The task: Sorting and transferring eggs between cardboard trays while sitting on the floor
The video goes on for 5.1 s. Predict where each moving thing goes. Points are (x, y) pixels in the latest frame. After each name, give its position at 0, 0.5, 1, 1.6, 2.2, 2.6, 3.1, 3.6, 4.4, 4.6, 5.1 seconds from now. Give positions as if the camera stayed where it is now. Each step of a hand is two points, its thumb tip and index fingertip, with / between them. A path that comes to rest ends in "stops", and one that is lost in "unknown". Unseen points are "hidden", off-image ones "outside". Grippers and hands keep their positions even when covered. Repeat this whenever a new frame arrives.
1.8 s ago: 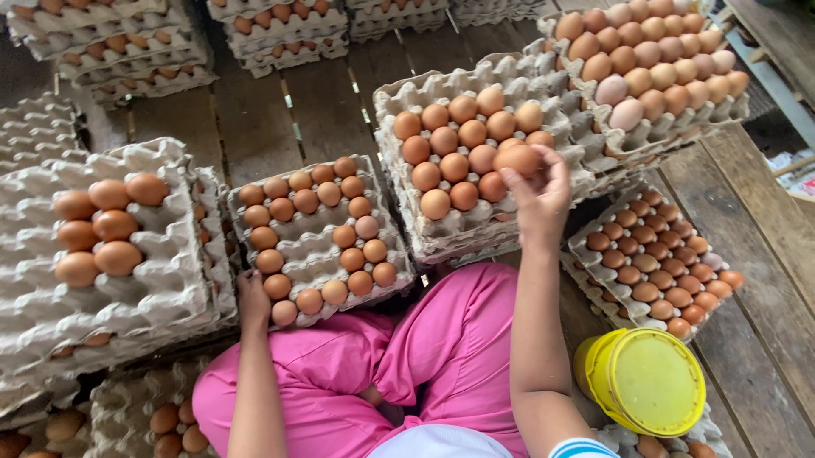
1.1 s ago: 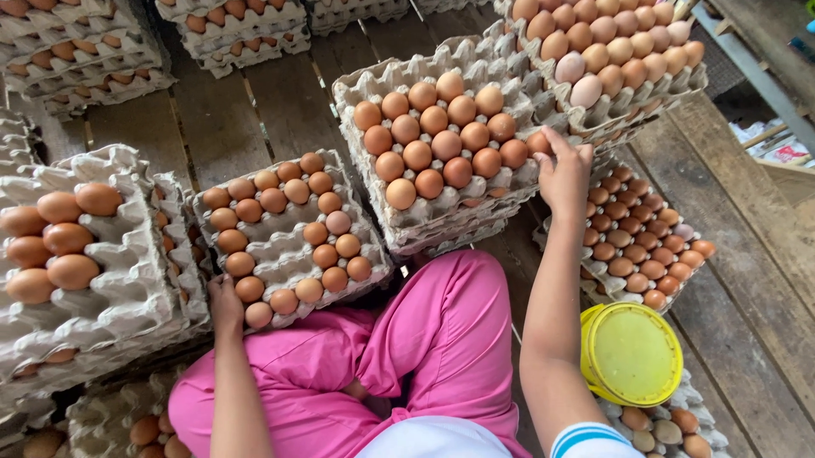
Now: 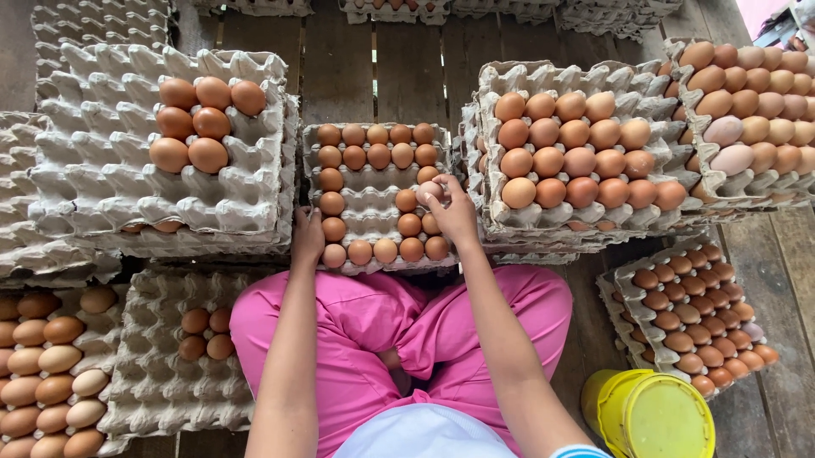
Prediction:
pale pinkish egg: (430, 193) (429, 207) (603, 154) (666, 157) (669, 164) stops
brown egg: (409, 225) (409, 225) (409, 225) (409, 225) (409, 225) (409, 225) (407, 222) (415, 216) (508, 166) (607, 96) (628, 100)
right hand: (425, 195)/(432, 180) (420, 214)/(428, 191) (596, 154)/(624, 135) (659, 167)/(678, 142) (665, 173)/(697, 140) (427, 227)/(426, 207) (400, 235)/(416, 217) (418, 227)/(416, 197) (498, 187)/(525, 138) (584, 119)/(615, 85) (628, 112)/(637, 88)

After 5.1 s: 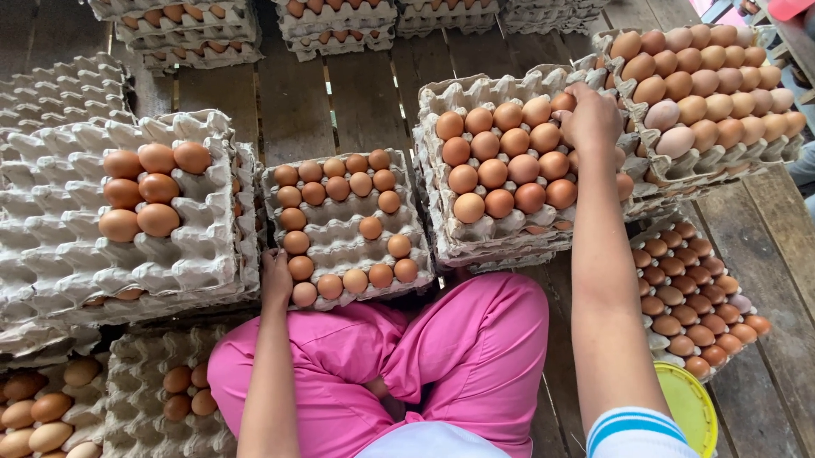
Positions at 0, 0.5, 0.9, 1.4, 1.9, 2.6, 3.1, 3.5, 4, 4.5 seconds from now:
brown egg: (381, 275) (381, 275) (379, 271) (378, 265) (477, 208) (598, 129) (597, 136) stops
light brown egg: (399, 246) (399, 246) (399, 246) (399, 246) (399, 246) (399, 246) (399, 246) (392, 247) (371, 246) (419, 125)
right hand: (565, 116)/(570, 92) (548, 116)/(556, 81) (379, 291)/(366, 262) (361, 282)/(360, 257) (471, 217)/(483, 183) (591, 141)/(599, 117) (475, 183)/(474, 173) (381, 260)/(395, 240) (368, 267)/(383, 229) (407, 142)/(419, 105)

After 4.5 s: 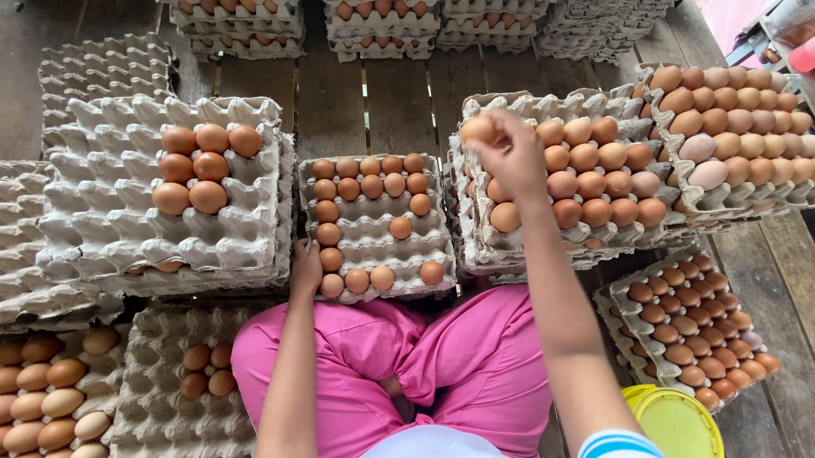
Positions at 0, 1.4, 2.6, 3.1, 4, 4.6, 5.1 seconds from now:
light brown egg: (479, 131) (493, 115) stops
light brown egg: (329, 234) (333, 230) (391, 231) (394, 237) (378, 243) (387, 271) hidden
brown egg: (330, 260) (330, 260) (334, 259) (332, 253) (330, 250) (319, 255) (362, 244)
left hand: (316, 238)/(309, 240) (319, 235)/(315, 240) (351, 264)/(336, 246) (349, 257)/(332, 241) (351, 257)/(328, 232) (325, 243)/(332, 253) (344, 227)/(342, 227)
right hand: (465, 146)/(480, 113) (322, 238)/(336, 221) (391, 222)/(389, 215) (393, 221)/(391, 222) (376, 259)/(382, 227) (381, 243)/(384, 260) (367, 253)/(362, 245)

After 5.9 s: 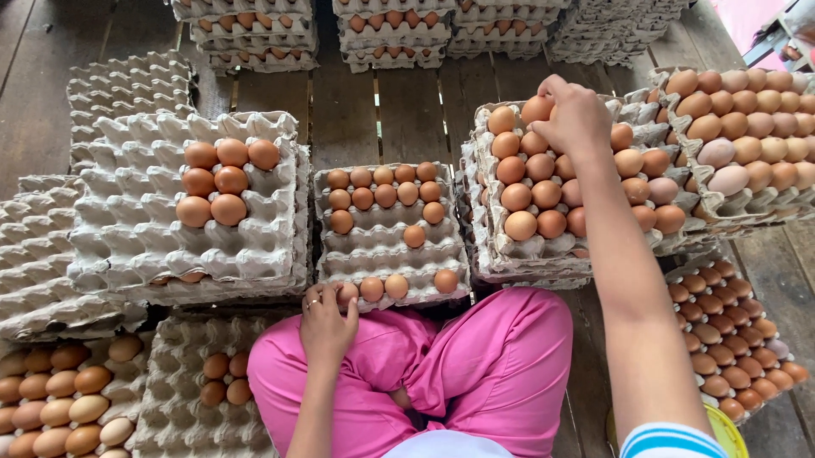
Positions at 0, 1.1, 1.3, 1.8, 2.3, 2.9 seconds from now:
brown egg: (535, 141) (532, 146) (545, 130) (552, 123) (531, 133) (532, 144)
right hand: (542, 129)/(544, 102) (531, 154)/(546, 141) (542, 139)/(562, 128) (547, 131)/(549, 108) (540, 146)/(539, 126) (528, 117)/(533, 102)

